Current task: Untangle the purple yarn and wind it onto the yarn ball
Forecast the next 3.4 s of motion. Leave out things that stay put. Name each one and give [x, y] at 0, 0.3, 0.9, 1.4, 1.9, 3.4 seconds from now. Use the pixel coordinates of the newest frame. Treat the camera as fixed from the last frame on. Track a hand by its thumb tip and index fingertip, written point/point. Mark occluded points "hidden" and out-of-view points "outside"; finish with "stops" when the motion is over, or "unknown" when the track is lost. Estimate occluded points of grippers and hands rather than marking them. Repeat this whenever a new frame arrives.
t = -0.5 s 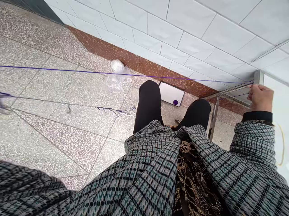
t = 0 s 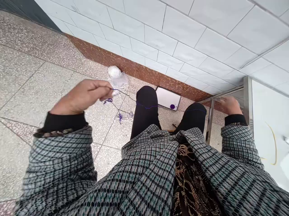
purple yarn strand: [140, 104] [153, 97] [153, 80] [149, 24] [163, 96] [150, 104]
left hand: [109, 90]/[102, 99] [146, 92]/[141, 98] unknown
right hand: [219, 103]/[217, 102] [157, 88]/[155, 88] [272, 41]/[277, 54] [259, 65]/[263, 76] [200, 76]/[204, 83] [212, 80]/[217, 86]

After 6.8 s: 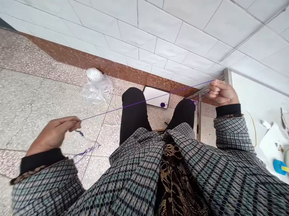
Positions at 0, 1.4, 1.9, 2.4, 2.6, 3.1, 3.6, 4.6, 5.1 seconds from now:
purple yarn strand: [147, 100] [164, 105] [151, 102] [145, 104] [139, 101] [138, 100] [140, 97] [131, 97] [128, 92]
left hand: [80, 122]/[80, 125] [107, 118]/[98, 129] [146, 101]/[146, 107] [121, 112]/[120, 114] [102, 111]/[100, 114] [125, 104]/[130, 97] [141, 98]/[139, 101] [108, 98]/[106, 102] [83, 103]/[78, 104]
right hand: [206, 79]/[218, 86] [223, 84]/[230, 93] [184, 82]/[181, 83] [162, 98]/[163, 101] [160, 100]/[162, 104] [145, 96]/[146, 101] [140, 92]/[143, 99] [146, 99]/[146, 103] [158, 87]/[157, 93]

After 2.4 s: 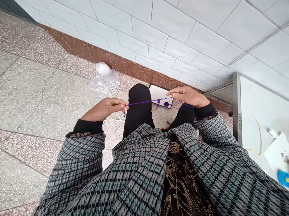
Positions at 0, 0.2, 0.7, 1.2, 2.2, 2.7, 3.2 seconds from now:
purple yarn strand: [151, 101] [145, 98] [144, 96] [147, 94] [137, 93] [135, 88] [161, 84]
left hand: [127, 107]/[125, 108] [109, 104]/[107, 107] [131, 99]/[136, 93] [148, 95]/[145, 98] [115, 92]/[113, 96] [91, 95]/[87, 96] [157, 83]/[158, 79]
right hand: [169, 96]/[169, 100] [166, 99]/[167, 102] [151, 94]/[151, 98] [146, 89]/[149, 96] [151, 97]/[151, 100] [164, 86]/[163, 91] [152, 66]/[160, 87]

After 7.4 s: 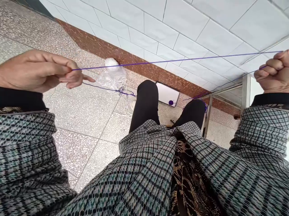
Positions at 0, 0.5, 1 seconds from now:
purple yarn strand: [169, 61] [167, 76] [155, 84]
right hand: [271, 47]/[280, 62] [242, 83]/[242, 84] [151, 89]/[150, 92]

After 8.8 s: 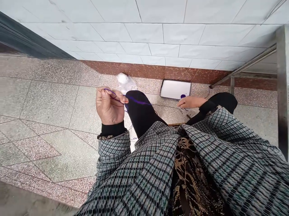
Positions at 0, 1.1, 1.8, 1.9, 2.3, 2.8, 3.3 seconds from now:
purple yarn strand: [140, 103] [138, 94] [135, 99] [136, 98] [139, 91] [146, 91] [147, 95]
left hand: [98, 82]/[107, 94] [137, 92]/[139, 101] [120, 88]/[125, 95] [120, 87]/[125, 95] [117, 92]/[116, 98] [114, 88]/[119, 88] [113, 94]/[113, 98]
right hand: [179, 106]/[178, 109] [138, 89]/[138, 93] [143, 98]/[144, 102] [143, 99]/[145, 103] [167, 67]/[166, 76] [175, 84]/[175, 88] [185, 91]/[183, 92]

